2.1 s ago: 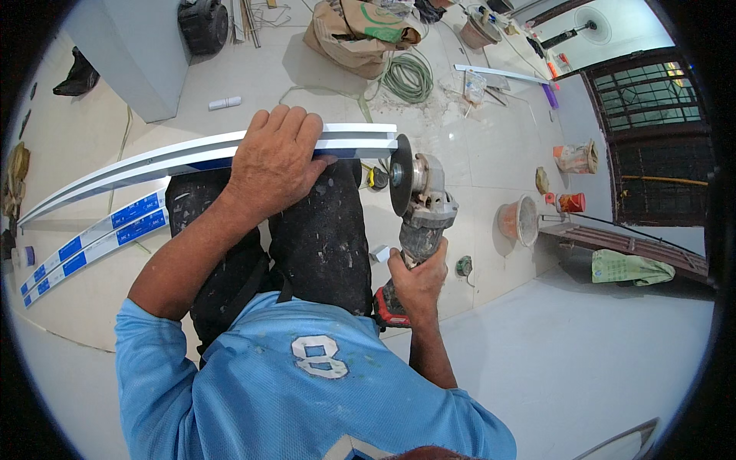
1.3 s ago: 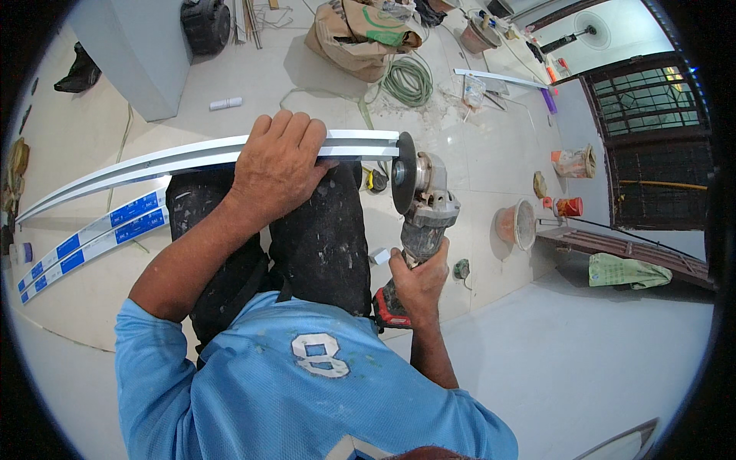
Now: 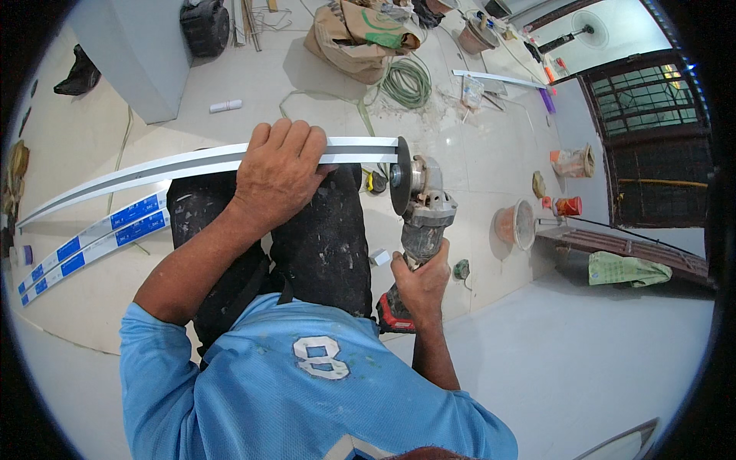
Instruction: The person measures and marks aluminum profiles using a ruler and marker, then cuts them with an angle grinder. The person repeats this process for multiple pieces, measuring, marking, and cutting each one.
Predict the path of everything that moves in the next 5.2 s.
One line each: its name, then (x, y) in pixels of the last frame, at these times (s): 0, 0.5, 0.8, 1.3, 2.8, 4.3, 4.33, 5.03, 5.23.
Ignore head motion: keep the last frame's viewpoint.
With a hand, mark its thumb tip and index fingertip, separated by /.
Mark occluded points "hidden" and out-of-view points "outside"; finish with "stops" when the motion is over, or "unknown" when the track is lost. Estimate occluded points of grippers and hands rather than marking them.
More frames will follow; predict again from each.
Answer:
long aluminum profile with blue and white film: (201, 161) (198, 173) (201, 163) (204, 156) (202, 163) (235, 110) (237, 115) (323, 158) (237, 164)
cordless angle grinder: (422, 232) (426, 242) (427, 241) (420, 234) (447, 235) (422, 223) (420, 225) (432, 220) (432, 220)
left hand: (324, 168)/(314, 140) (313, 184)/(306, 144) (319, 173)/(310, 124) (310, 154)/(311, 112) (311, 175)/(305, 129) (252, 140)/(243, 102) (257, 143)/(246, 106) (339, 195)/(339, 142) (322, 199)/(336, 137)
right hand: (396, 256)/(426, 238) (400, 264)/(425, 247) (402, 264)/(427, 246) (392, 259)/(421, 245) (423, 243)/(423, 235) (407, 229)/(405, 231) (407, 231)/(405, 234) (359, 184)/(367, 174) (355, 177)/(363, 168)

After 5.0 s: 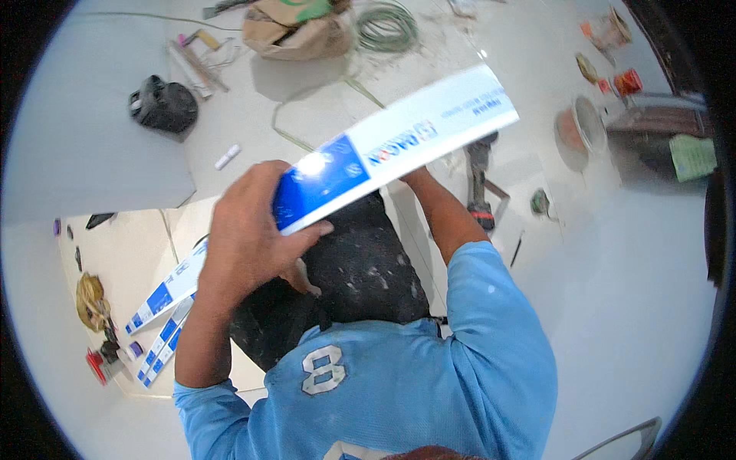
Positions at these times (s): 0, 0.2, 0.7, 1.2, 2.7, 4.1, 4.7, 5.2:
long aluminum profile with blue and white film: (279, 205) (194, 269) (166, 330) (175, 286) hidden hidden outside (316, 145)
yellow and black tape measure: hidden hidden hidden (527, 135) hidden (120, 58) outside (383, 148)
left hand: (317, 230)/(288, 176) (307, 238)/(281, 174) (308, 235)/(265, 184) (165, 287)/(165, 311) (64, 95)/(82, 65) unknown
right hand: (390, 153)/(394, 138) (383, 148)/(387, 134) (444, 150)/(430, 155) (550, 116)/(546, 74) (373, 125)/(379, 117) unknown

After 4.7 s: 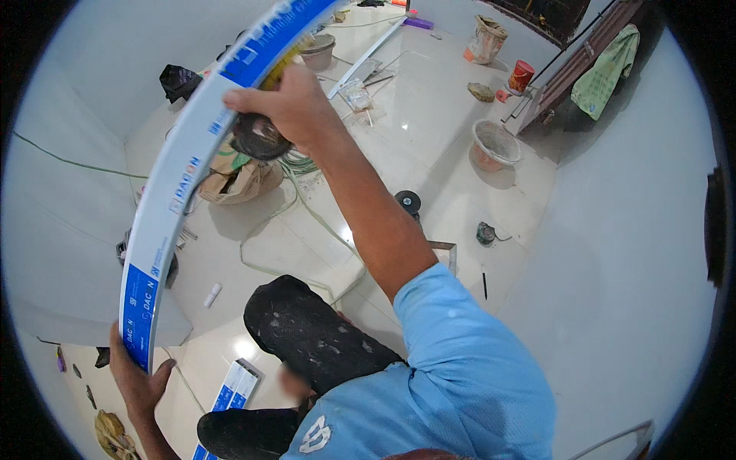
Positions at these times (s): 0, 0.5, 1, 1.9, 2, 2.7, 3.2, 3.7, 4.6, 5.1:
long aluminum profile with blue and white film: (190, 161) (272, 249) (248, 287) (187, 427) (187, 427) (187, 427) (186, 420) (195, 367) (242, 317) (207, 340)
yellow and black tape measure: (260, 136) (323, 240) (325, 247) (215, 355) (209, 373) (228, 335) (225, 335) (258, 303) (289, 255) (268, 269)
left hand: (164, 359)/(117, 319) (204, 403)/(180, 374) (205, 404)/(180, 374) (214, 377)/(198, 367) (193, 382)/(190, 376) (177, 454)/(183, 451) (176, 452)/(181, 451) (182, 459)/(186, 459) (262, 361)/(220, 320) (219, 402)/(189, 365)
right hand: (229, 102)/(236, 96) (302, 215)/(300, 207) (305, 225)/(306, 227) (234, 359)/(223, 344) (222, 378)/(207, 365) (236, 341)/(231, 330) (234, 342)/(226, 331) (260, 324)/(245, 307) (286, 268)/(275, 265) (270, 283)/(260, 276)

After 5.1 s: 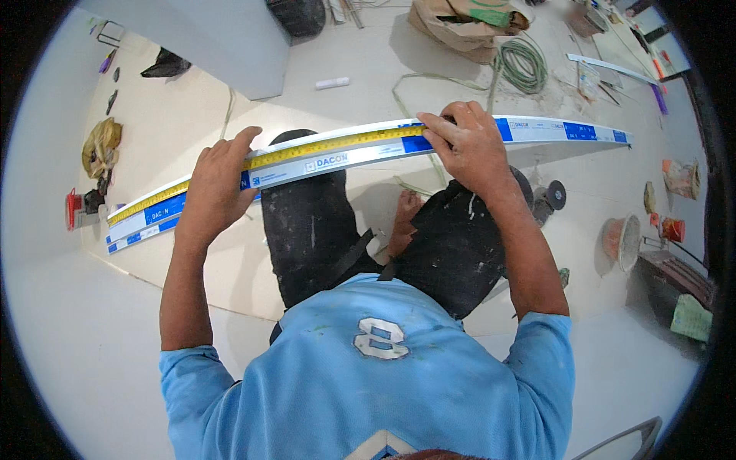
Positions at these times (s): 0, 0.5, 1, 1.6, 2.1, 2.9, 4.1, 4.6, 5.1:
long aluminum profile with blue and white film: (374, 143) (366, 146) (387, 143) (416, 145) (386, 145) (379, 148) (358, 153) stops
yellow and black tape measure: (446, 124) (439, 135) (441, 132) (425, 115) (405, 119) (449, 132) stops
black marker with white end: (522, 307) (522, 307) (522, 307) (522, 307) (523, 299) (586, 252) (407, 141) stops
left hand: (251, 192)/(257, 132) (320, 149)/(318, 141) (328, 146)/(326, 143) (311, 136)/(309, 131) (291, 143)/(291, 138) (332, 140)/(327, 137) (335, 144)/(331, 140) stops
right hand: (429, 135)/(425, 119) (433, 148)/(423, 120) (437, 147)/(437, 113) (453, 170)/(466, 152) (505, 300)/(506, 304) (571, 217)/(572, 202) (367, 142)/(369, 142) stops

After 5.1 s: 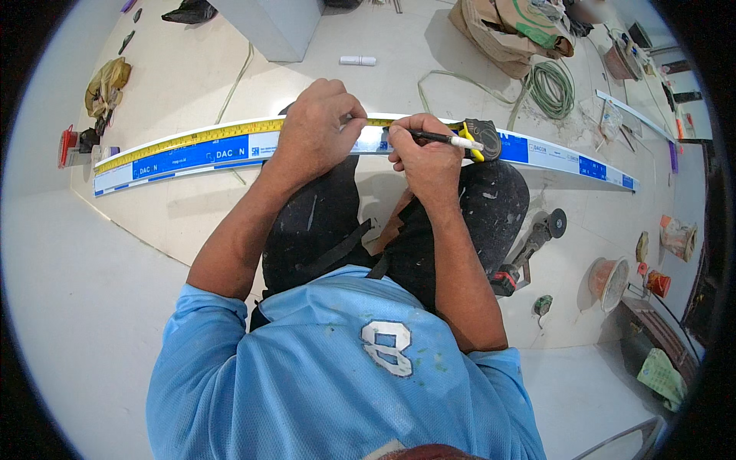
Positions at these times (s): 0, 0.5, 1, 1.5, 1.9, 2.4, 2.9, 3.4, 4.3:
long aluminum profile with blue and white film: (377, 138) (387, 138) (405, 129) stops
yellow and black tape measure: (481, 139) (484, 139) (461, 133) (492, 161) (450, 170) (533, 290) (479, 328) stops
black marker with white end: (439, 137) (463, 151) (479, 158) (558, 239) (574, 335) (533, 316) (477, 315) (489, 313) (615, 277)
steel try square ruler: (527, 274) (527, 274) (527, 274) (527, 274) (527, 274) (527, 274) (527, 274) (527, 274) (433, 211)
left hand: (357, 123)/(354, 118) (359, 122)/(355, 117) (344, 114)/(335, 113) (278, 96)/(262, 85) (422, 137)/(425, 134) (505, 186)/(556, 214) (399, 134)/(472, 143) (398, 187)/(452, 168) (306, 265)/(359, 215)
right hand: (393, 128)/(393, 130) (420, 119)/(416, 112) (452, 155)/(461, 108) (482, 191)/(515, 136) (481, 240)/(542, 208) (514, 278)/(537, 274) (477, 310)/(482, 330) (487, 298)/(487, 299) (560, 177)/(581, 167)

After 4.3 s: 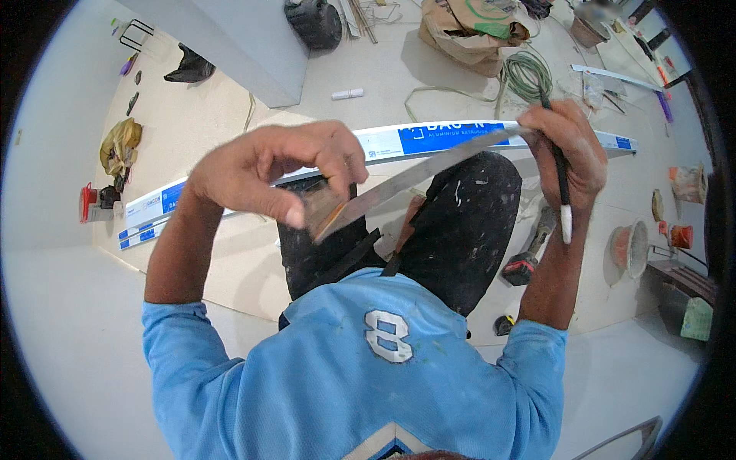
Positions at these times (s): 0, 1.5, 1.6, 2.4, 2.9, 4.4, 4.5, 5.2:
black marker with white end: (560, 172) (390, 195) (391, 197) (419, 220) (397, 161) (398, 188) (424, 195) (390, 178)
steel try square ruler: (403, 182) (352, 133) (353, 136) (356, 131) (354, 126) (367, 133) (398, 134) (348, 117)
left hand: (302, 223)/(342, 192) (330, 193)/(357, 165) (330, 193)/(357, 165) (325, 193)/(360, 162) (328, 192)/(361, 162) (327, 185)/(346, 147) (327, 179)/(340, 141) (324, 167)/(337, 137)
right hand: (518, 135)/(526, 116) (355, 178)/(344, 175) (355, 177)/(344, 175) (399, 189)/(398, 189) (384, 155)/(384, 143) (382, 173)/(370, 181) (403, 175)/(392, 181) (363, 166)/(353, 174)

